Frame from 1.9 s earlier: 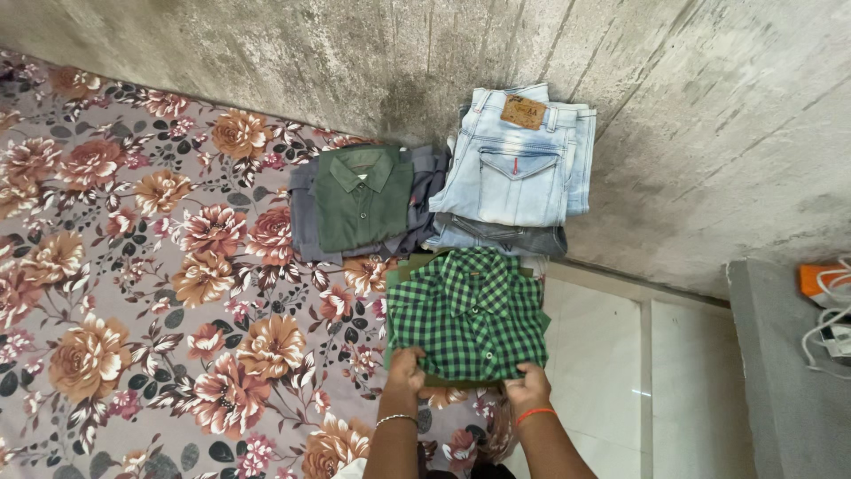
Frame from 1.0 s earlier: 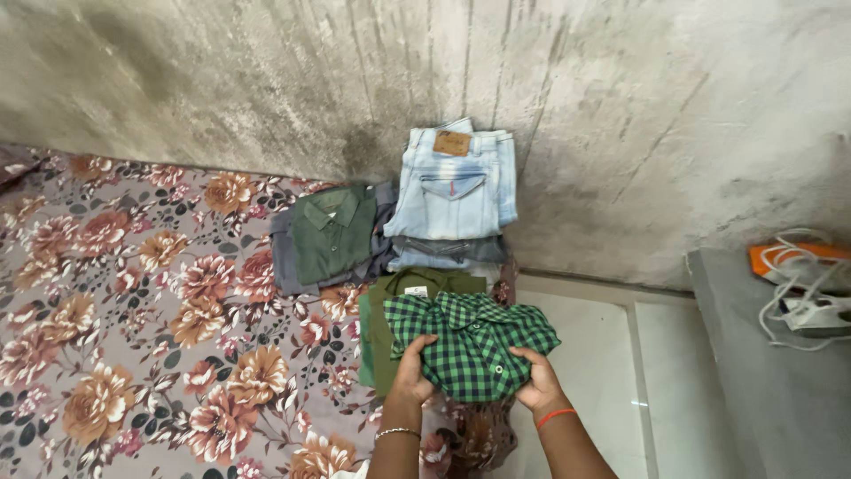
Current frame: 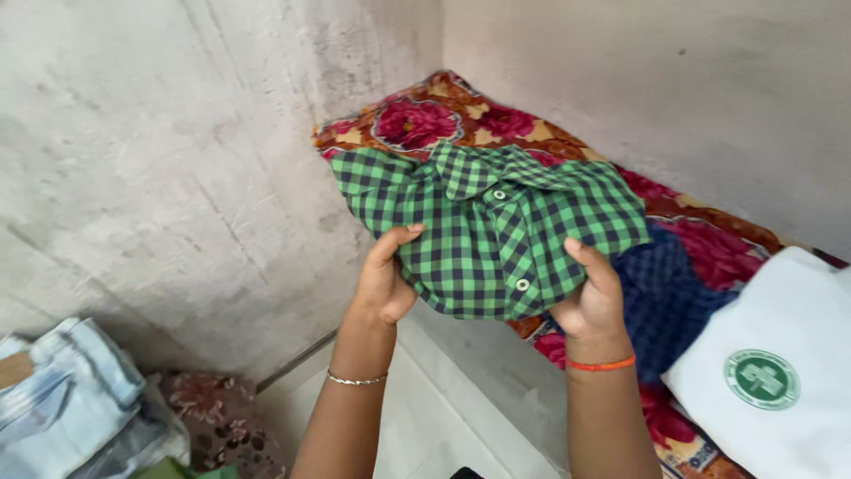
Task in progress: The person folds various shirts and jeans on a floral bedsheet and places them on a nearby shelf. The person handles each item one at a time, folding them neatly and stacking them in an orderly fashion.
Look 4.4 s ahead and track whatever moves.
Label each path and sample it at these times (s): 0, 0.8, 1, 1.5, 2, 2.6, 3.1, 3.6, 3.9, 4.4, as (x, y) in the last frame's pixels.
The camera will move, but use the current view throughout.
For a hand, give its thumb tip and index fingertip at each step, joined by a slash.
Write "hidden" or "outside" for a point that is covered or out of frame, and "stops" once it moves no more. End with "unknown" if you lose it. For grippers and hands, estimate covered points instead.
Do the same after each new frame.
green and black checked shirt: (489, 233) (850, 240) (791, 254) (668, 275) (638, 303) (646, 300) (640, 294) (625, 308) (623, 310) (652, 299)
left hand: (411, 228)/(421, 226) (732, 161)/(760, 161) (688, 185)/(716, 193) (609, 239)/(620, 249) (581, 255)/(556, 227) (584, 237)/(581, 208) (595, 222)/(589, 199) (613, 250)/(614, 242) (610, 246)/(615, 242) (629, 220)/(632, 212)
right hand: (573, 246)/(556, 221) outside outside (722, 319)/(720, 306) (686, 361)/(730, 366) (596, 360)/(623, 318) (613, 331)/(635, 313) (640, 318)/(657, 302) (707, 313)/(717, 280) (747, 290)/(749, 272)

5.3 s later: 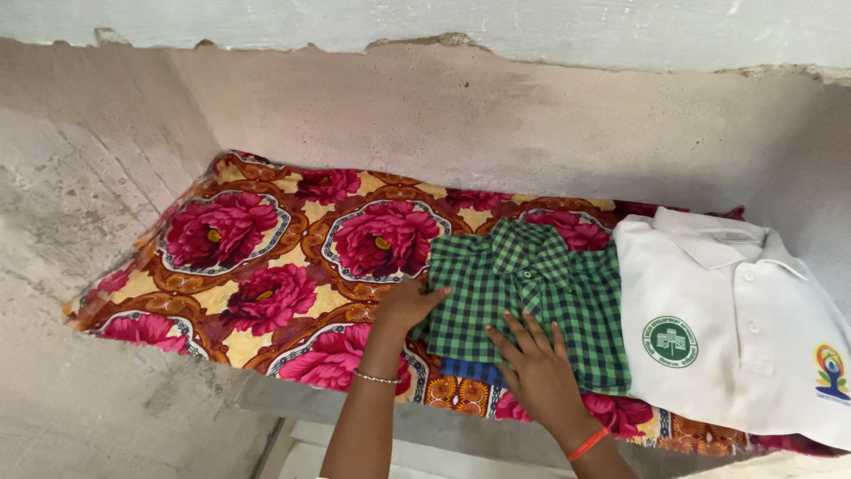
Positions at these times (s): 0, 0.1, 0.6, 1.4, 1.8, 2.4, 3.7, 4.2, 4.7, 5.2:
left hand: (449, 289)/(429, 292) (456, 294)/(434, 293) (447, 302)/(437, 303) (425, 333)/(425, 316) (451, 314)/(455, 325) (441, 273)/(438, 303) (434, 267)/(435, 271) (437, 268)/(419, 267) (535, 327)/(515, 281) (527, 330)/(512, 289)
right hand: (500, 365)/(488, 327) (500, 360)/(492, 324) (461, 383)/(461, 339) (451, 350)/(441, 337) (464, 345)/(453, 334) (451, 341)/(440, 330) (443, 381)/(422, 358) (521, 340)/(538, 314) (539, 293)/(571, 263) (536, 302)/(560, 267)

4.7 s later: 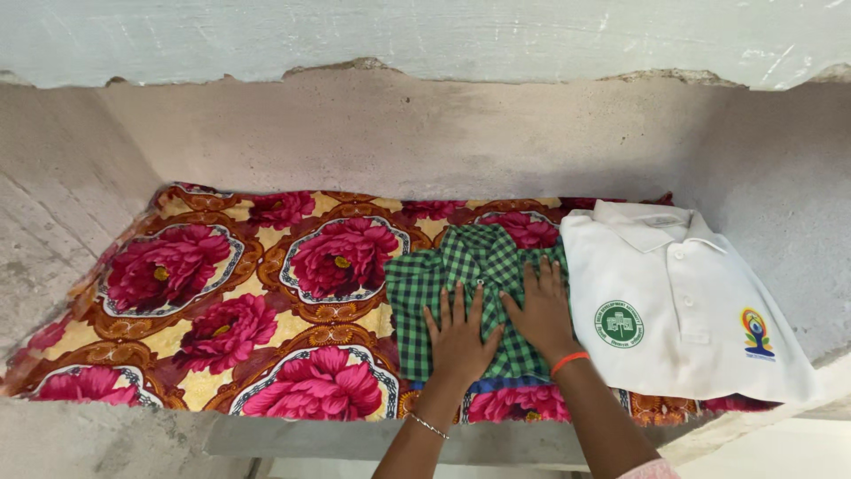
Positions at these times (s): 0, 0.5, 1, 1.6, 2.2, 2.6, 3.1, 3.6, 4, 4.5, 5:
left hand: (503, 327)/(479, 285) (497, 332)/(477, 293) (480, 355)/(434, 322) (445, 422)/(399, 391) outside outside outside outside outside outside outside
right hand: (503, 293)/(529, 261) (501, 303)/(519, 266) (485, 353)/(499, 311) (444, 408)/(442, 363) outside outside outside outside outside outside outside

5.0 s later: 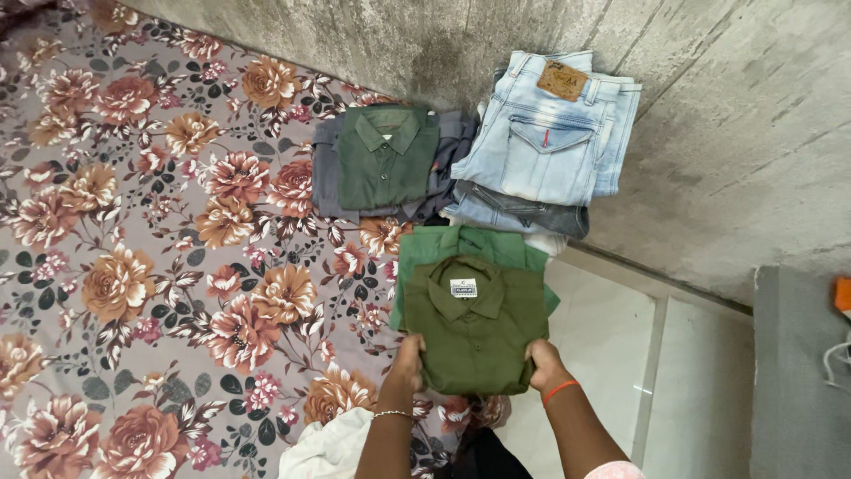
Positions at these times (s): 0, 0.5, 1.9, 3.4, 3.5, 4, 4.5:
olive green shirt: (473, 326) (496, 365) outside outside outside outside outside
left hand: (428, 336)/(437, 337) (449, 335)/(459, 335) outside outside outside outside outside
right hand: (521, 347)/(510, 335) (534, 340)/(511, 337) outside outside unknown

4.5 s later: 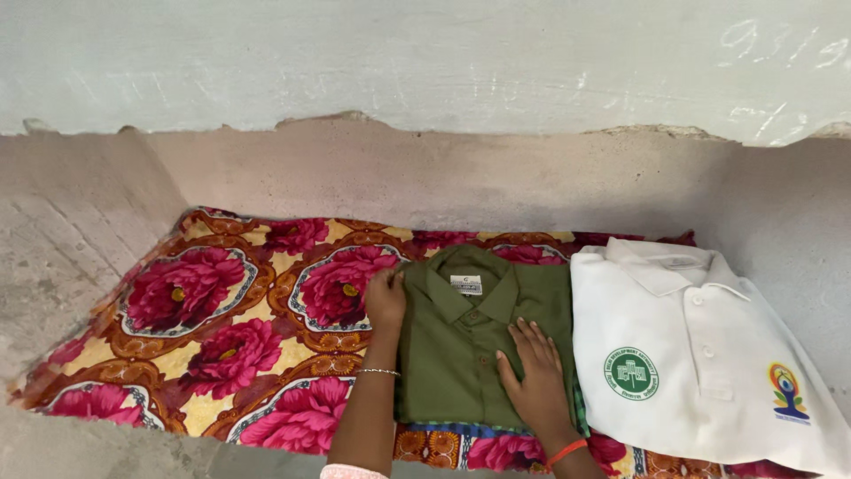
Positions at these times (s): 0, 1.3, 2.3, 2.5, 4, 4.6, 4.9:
olive green shirt: (484, 339) (487, 339) (485, 341) (482, 339) (431, 347) stops
left hand: (403, 276)/(398, 276) (410, 363)/(412, 377) (418, 389)/(411, 392) (406, 374)/(395, 353) outside outside outside
right hand: (500, 355)/(512, 325) (468, 428)/(454, 397) (569, 429)/(543, 390) (579, 423)/(549, 380) outside outside outside

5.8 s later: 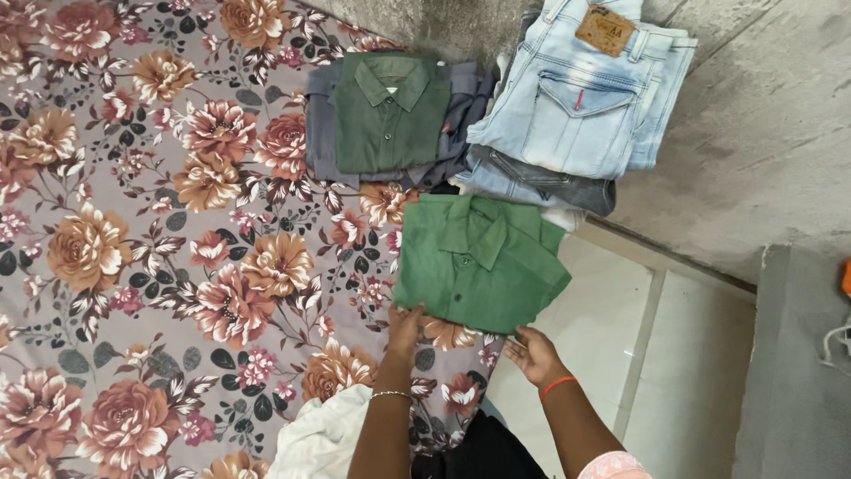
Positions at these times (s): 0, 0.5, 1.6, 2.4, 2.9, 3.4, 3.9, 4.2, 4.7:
plain bright green shirt: (476, 263) (478, 256) (472, 265) (532, 320) (800, 453) outside hidden outside outside
left hand: (422, 304)/(403, 295) (418, 286)/(415, 289) (423, 287)/(423, 275) (472, 299)/(479, 294) (671, 370)/(668, 347) outside outside outside outside
right hand: (518, 323)/(514, 323) (519, 308)/(517, 310) (523, 306)/(515, 288) (578, 322)/(559, 309) (822, 463)/(785, 417) outside outside outside outside

